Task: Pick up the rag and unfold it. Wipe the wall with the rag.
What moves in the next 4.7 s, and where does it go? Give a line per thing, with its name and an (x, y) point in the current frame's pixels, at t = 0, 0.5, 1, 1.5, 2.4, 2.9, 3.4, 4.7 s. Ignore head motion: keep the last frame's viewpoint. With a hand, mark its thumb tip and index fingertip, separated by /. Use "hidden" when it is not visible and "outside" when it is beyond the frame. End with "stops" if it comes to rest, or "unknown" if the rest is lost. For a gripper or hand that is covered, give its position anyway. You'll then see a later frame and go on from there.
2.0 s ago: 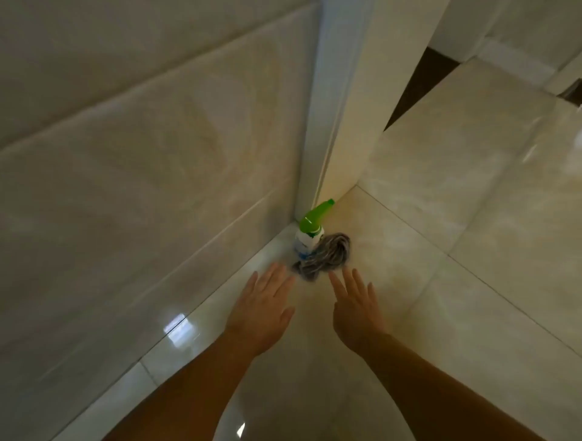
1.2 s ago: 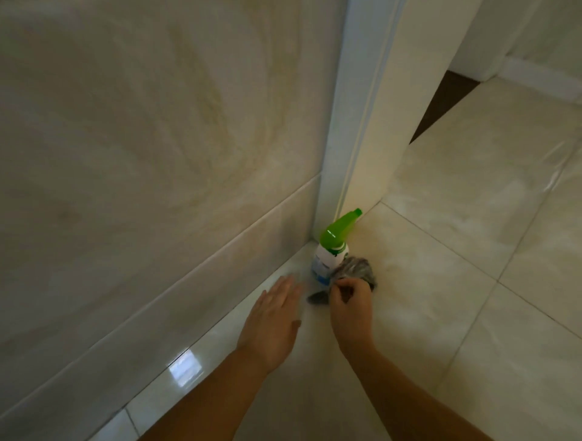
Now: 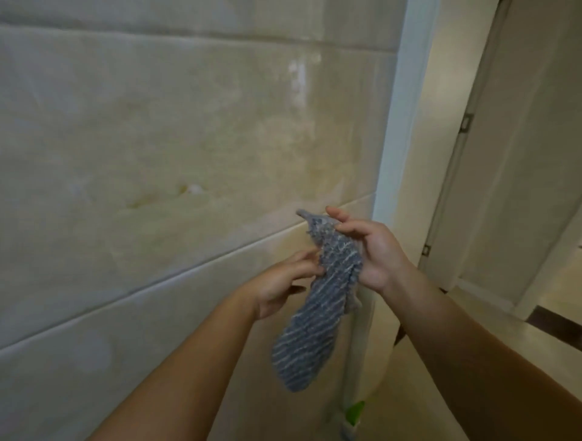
gray striped rag: (323, 300) (310, 259) (276, 192) (256, 152) outside outside outside outside
left hand: (331, 274)/(335, 252) (297, 162)/(315, 177) (195, 152)/(206, 95) (110, 21)/(105, 4) outside unknown
right hand: (336, 231)/(326, 212) (360, 175)/(304, 207) (332, 182)/(296, 179) (342, 123)/(334, 112) outside outside outside outside

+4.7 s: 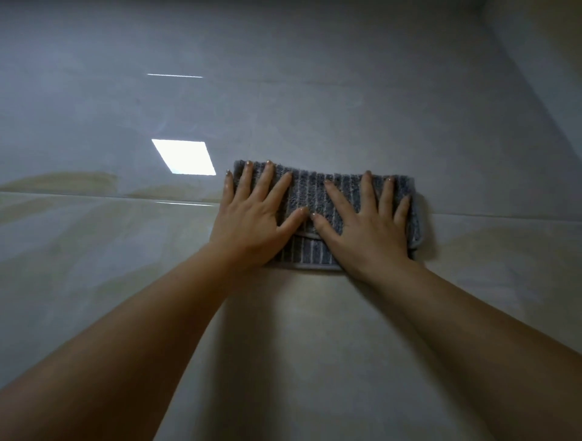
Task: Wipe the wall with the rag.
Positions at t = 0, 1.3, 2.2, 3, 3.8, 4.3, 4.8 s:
gray striped rag: (318, 211) (403, 214) (495, 226) (516, 225) (470, 326) (346, 313) (286, 276)
left hand: (303, 211)/(287, 171) (400, 211)/(370, 171) (506, 223)/(465, 180) (513, 226)/(480, 186) (455, 335)/(430, 274) (324, 324)/(315, 264) (269, 285)/(259, 233)
right hand: (316, 215)/(331, 179) (411, 218)/(418, 182) (510, 223)/(510, 189) (527, 225)/(530, 190) (485, 334)/(486, 282) (356, 322)/(370, 270) (298, 286)/(313, 241)

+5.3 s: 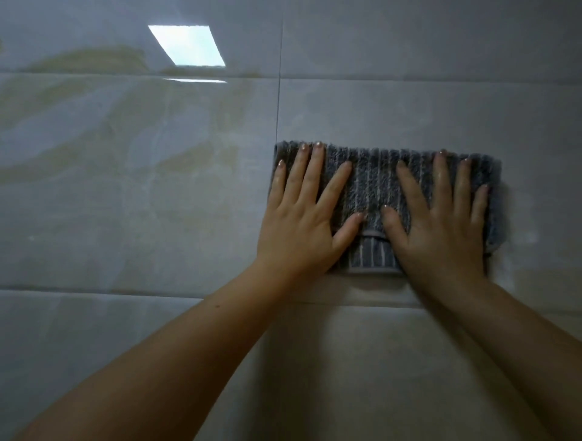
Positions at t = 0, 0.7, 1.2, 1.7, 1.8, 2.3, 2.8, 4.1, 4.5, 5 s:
gray striped rag: (375, 206) (462, 246) (545, 191) (567, 261) (575, 219) outside (491, 257) (188, 174) (238, 147) (189, 136)
left hand: (353, 213)/(337, 163) (445, 252)/(424, 195) (541, 195)/(509, 143) (561, 263)/(538, 204) (572, 227)/(544, 171) outside (471, 267)/(457, 211) (171, 183)/(162, 134) (210, 145)/(205, 96) (163, 136)/(163, 84)
right hand: (387, 209)/(404, 164) (477, 250)/(491, 203) (563, 198)/(575, 152) (581, 262)/outside outside outside (508, 255)/(529, 209) (197, 174)/(210, 129) (244, 135)/(264, 90) (199, 133)/(214, 85)

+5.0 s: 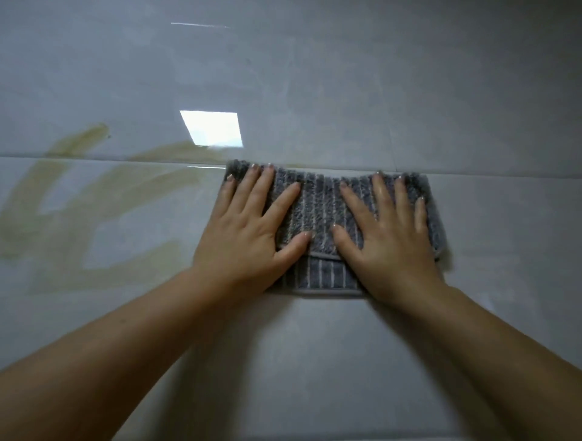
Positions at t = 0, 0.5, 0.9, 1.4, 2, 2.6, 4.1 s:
gray striped rag: (320, 227) (246, 181) (244, 207) (172, 218) (86, 190) (59, 166) outside
left hand: (303, 230)/(290, 176) (223, 188)/(221, 141) (213, 205)/(217, 157) (140, 224)/(150, 173) (53, 192)/(71, 144) (22, 163)/(33, 125) outside
right hand: (336, 225)/(346, 177) (254, 180)/(271, 140) (252, 195)/(275, 154) (180, 214)/(208, 165) (89, 183)/(108, 138) (56, 159)/(86, 119) outside/(15, 227)

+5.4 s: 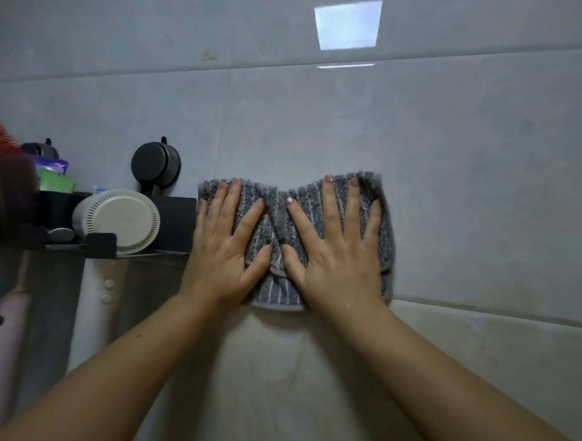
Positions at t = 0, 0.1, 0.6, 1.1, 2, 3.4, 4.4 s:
gray striped rag: (284, 238) (304, 247) (444, 167) (523, 240) outside (260, 317) (205, 410)
left hand: (268, 242)/(260, 196) (294, 251)/(283, 202) (425, 176)/(409, 123) (507, 237)/(490, 176) outside (241, 315)/(232, 267) (199, 407)/(187, 356)
right hand: (293, 243)/(302, 198) (327, 256)/(337, 208) (462, 171)/(487, 121) (552, 238)/(564, 182) outside (271, 321)/(280, 276) (215, 418)/(218, 368)

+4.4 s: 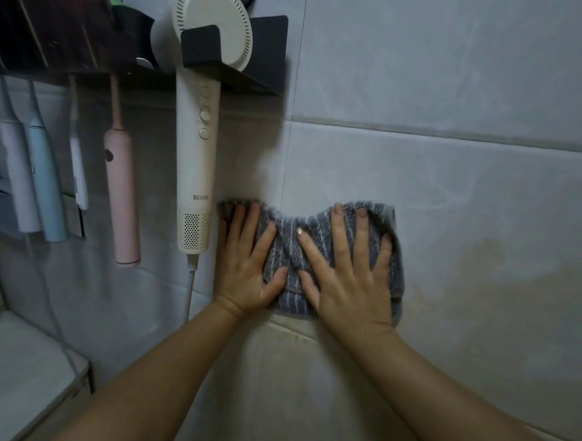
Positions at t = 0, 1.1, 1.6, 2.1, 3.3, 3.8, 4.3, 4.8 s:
gray striped rag: (296, 259) (395, 285) (516, 293) outside outside outside (447, 332) (324, 304)
left hand: (287, 258)/(274, 214) (381, 272)/(380, 221) (488, 286)/(505, 226) outside outside outside (409, 318)/(414, 270) (316, 298)/(313, 256)
right hand: (304, 266)/(307, 224) (407, 285)/(416, 242) (517, 301)/(555, 252) outside outside outside (448, 335)/(476, 302) (334, 316)/(341, 281)

